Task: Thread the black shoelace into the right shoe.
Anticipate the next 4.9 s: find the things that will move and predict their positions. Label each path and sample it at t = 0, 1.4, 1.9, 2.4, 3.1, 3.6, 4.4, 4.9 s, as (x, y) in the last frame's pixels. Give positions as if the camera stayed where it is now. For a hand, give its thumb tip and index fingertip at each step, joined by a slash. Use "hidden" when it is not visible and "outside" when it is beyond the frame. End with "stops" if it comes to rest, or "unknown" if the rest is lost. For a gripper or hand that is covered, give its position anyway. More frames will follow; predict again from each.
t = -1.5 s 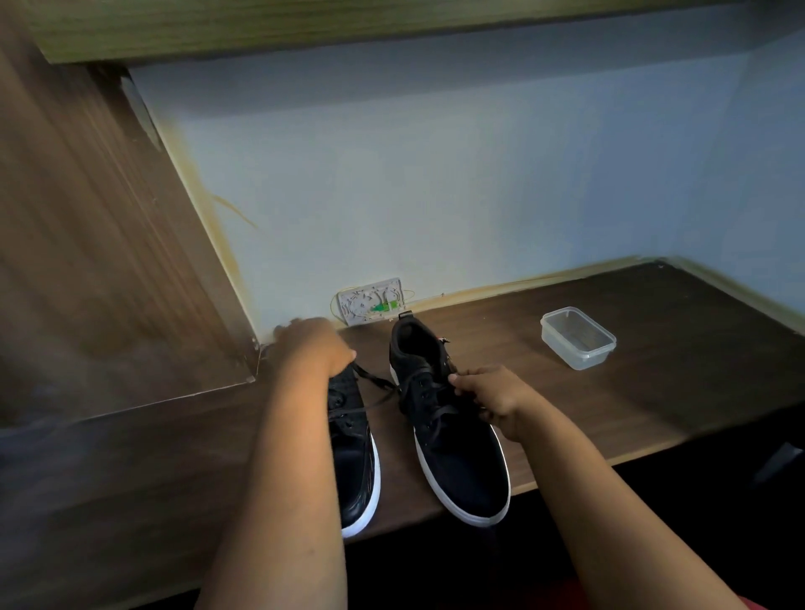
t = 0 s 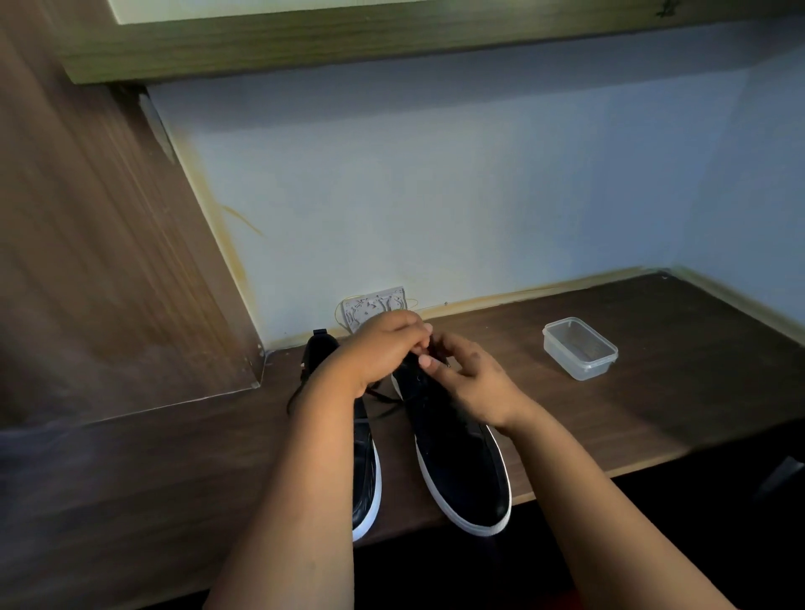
black shoelace: (415, 358) (425, 373) (437, 375) (422, 381) (421, 383) (419, 389) (417, 383) (407, 381)
left hand: (427, 326)/(427, 345) (426, 352)/(431, 374) (422, 365)/(406, 384) (414, 378)/(413, 376) (414, 377)/(411, 379) (400, 385)/(405, 383) (402, 359)/(399, 388) (343, 343)/(351, 346)
right hand: (425, 359)/(417, 350) (430, 371)/(419, 345) (446, 368)/(434, 361) (431, 380)/(422, 380) (429, 376)/(423, 380) (428, 381)/(417, 380) (427, 375)/(418, 373) (426, 377)/(420, 368)

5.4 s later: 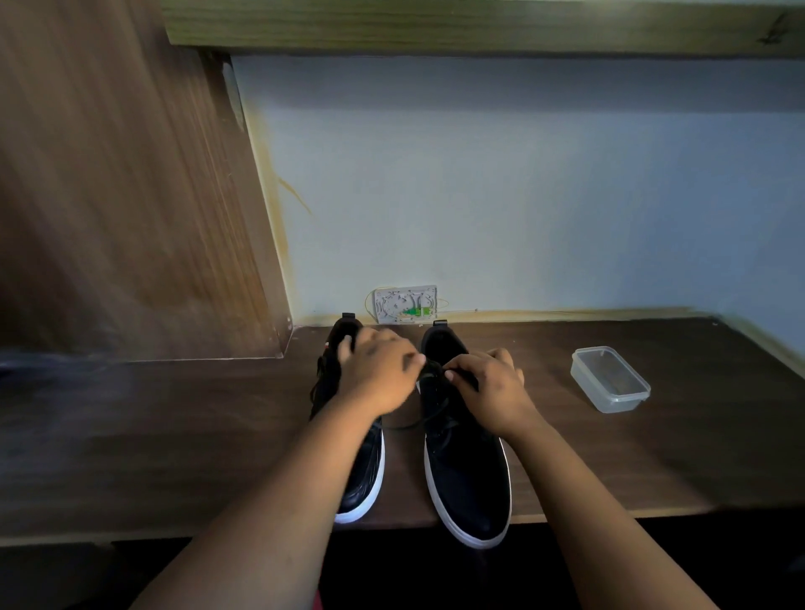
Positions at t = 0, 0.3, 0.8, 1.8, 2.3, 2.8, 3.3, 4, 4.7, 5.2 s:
black shoelace: (434, 375) (438, 379) (422, 365) (446, 386) (455, 381) (481, 345) (480, 344) (447, 387) (476, 394) (477, 394)
left hand: (421, 351)/(415, 355) (431, 363)/(426, 392) (329, 310)/(330, 338) (442, 359)/(430, 363) (440, 336)/(443, 353) (434, 306)/(445, 324) (425, 311)/(433, 324) (435, 341)/(450, 356) (465, 375)/(465, 383) (466, 369)/(464, 376)
right hand: (449, 368)/(443, 366) (450, 366)/(441, 363) (460, 364)/(446, 363) (478, 376)/(458, 364) (496, 380)/(469, 374) (500, 360)/(498, 361) (511, 356)/(505, 358) (467, 372)/(458, 362) (482, 387)/(489, 370) (482, 381)/(487, 368)

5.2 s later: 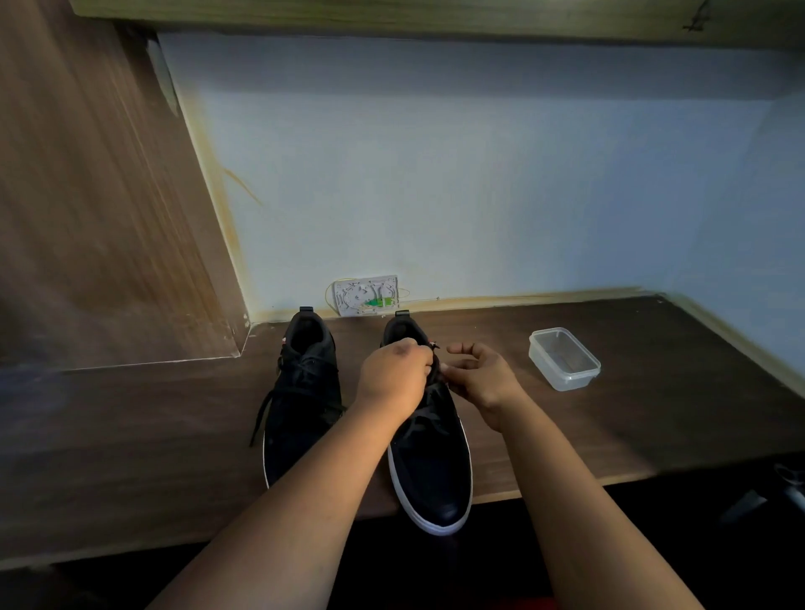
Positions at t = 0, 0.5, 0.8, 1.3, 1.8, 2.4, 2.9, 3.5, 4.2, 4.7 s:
black shoelace: (436, 381) (450, 384) (441, 383) (431, 381) (456, 367) (421, 383) (422, 381) (430, 373) (428, 371) (424, 425)
black sneaker with white sole: (429, 433) (428, 429) (428, 430) (428, 429) (427, 430) (425, 429) (426, 429) (426, 430) (425, 427) (428, 450)
left hand: (424, 357)/(423, 364) (419, 351)/(430, 352) (420, 352)/(431, 352) (411, 346)/(425, 347) (397, 374)/(386, 377) (401, 363)/(386, 374) (407, 358)/(410, 345) (418, 362)/(417, 363) (396, 370)/(384, 382) (423, 369)/(414, 395)
right hand: (441, 368)/(446, 355) (491, 365)/(487, 365) (457, 361)/(459, 370) (437, 371)/(437, 375) (483, 365)/(489, 377) (443, 365)/(438, 364) (437, 379)/(429, 369) (443, 360)/(445, 365) (447, 362)/(448, 384) (405, 367)/(394, 375)

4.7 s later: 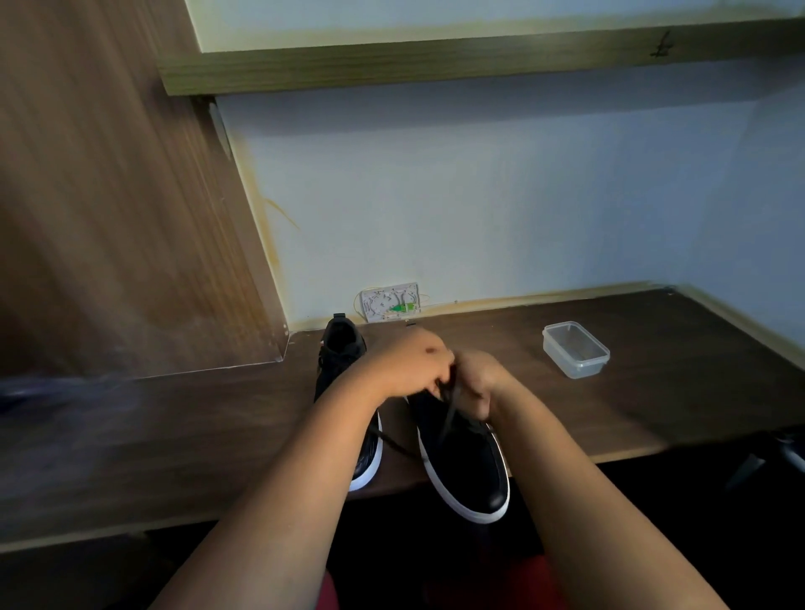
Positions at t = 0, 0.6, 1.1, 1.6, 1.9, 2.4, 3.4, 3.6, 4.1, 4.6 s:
black shoelace: (449, 402) (439, 409) (449, 393) (445, 402) (447, 405) (438, 379) (440, 379) (437, 360) (424, 381) (433, 384)
left hand: (445, 354)/(439, 376) (413, 370)/(419, 377) (433, 371)/(431, 369) (422, 359)/(428, 352) (437, 354)/(442, 344) (430, 352)/(433, 356) (437, 347)/(442, 358) (412, 351)/(415, 363) (383, 363)/(381, 354) (413, 372)/(408, 382)
right hand: (430, 357)/(421, 362) (465, 365)/(447, 358) (450, 334)/(436, 323) (459, 340)/(454, 332) (453, 344)/(453, 340) (443, 365)/(446, 349) (434, 363)/(440, 376) (461, 353)/(460, 370) (450, 380)/(451, 371) (455, 383)/(452, 379)

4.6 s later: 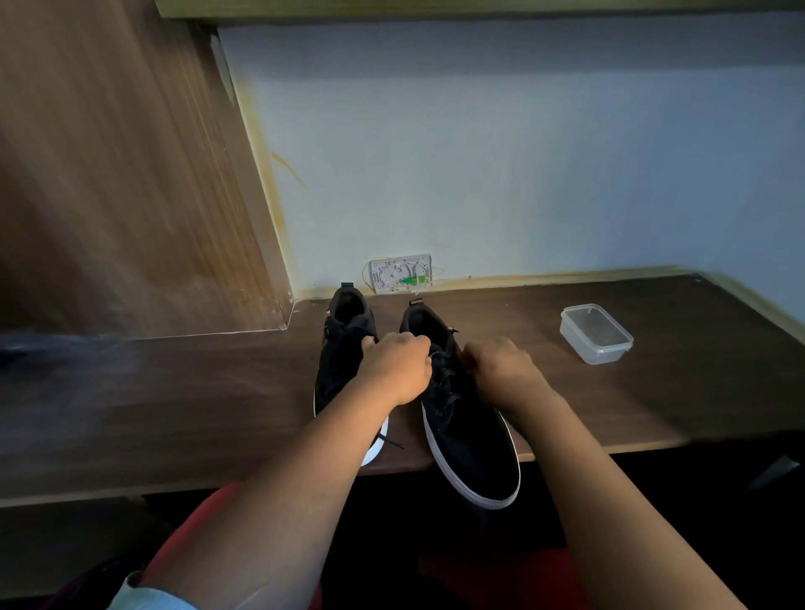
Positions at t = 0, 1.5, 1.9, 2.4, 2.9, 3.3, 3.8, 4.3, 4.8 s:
black shoelace: (445, 362) (444, 367) (446, 350) (455, 370) (463, 381) (466, 355) (462, 354) (456, 352) (458, 375)
left hand: (425, 349)/(419, 359) (433, 362)/(415, 365) (411, 355)/(393, 374) (437, 375)/(422, 378) (440, 347)/(446, 354) (458, 349)/(447, 349) (451, 336)/(445, 342) (419, 338)/(424, 338) (449, 356)/(453, 341)
right hand: (469, 363)/(465, 359) (458, 363)/(463, 369) (481, 340)/(481, 349) (449, 338)/(449, 349) (469, 361)/(463, 358) (473, 307)/(471, 330) (469, 333)/(471, 325) (500, 363)/(505, 366) (454, 384)/(481, 382)

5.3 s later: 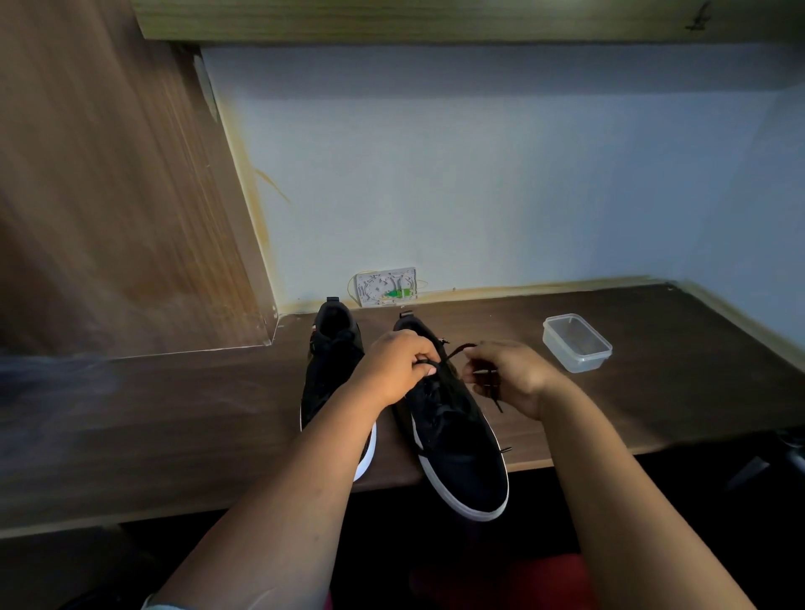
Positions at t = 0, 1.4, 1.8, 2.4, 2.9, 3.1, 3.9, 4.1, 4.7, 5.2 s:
black shoelace: (450, 361) (447, 354) (444, 351) (441, 347) (440, 347) (439, 349) (438, 365) (437, 369) (433, 369) (437, 384)
black sneaker with white sole: (453, 423) (453, 423) (453, 423) (453, 423) (453, 423) (453, 423) (435, 431) (437, 429) (437, 433) (446, 430)
right hand: (465, 352)/(466, 358) (457, 343)/(453, 339) (452, 344)/(451, 343) (445, 349)/(449, 346) (444, 352)/(445, 347) (441, 354)/(442, 345) (412, 403)/(430, 403) (419, 387)/(440, 396) (430, 381)/(447, 394) (445, 417)/(465, 421)

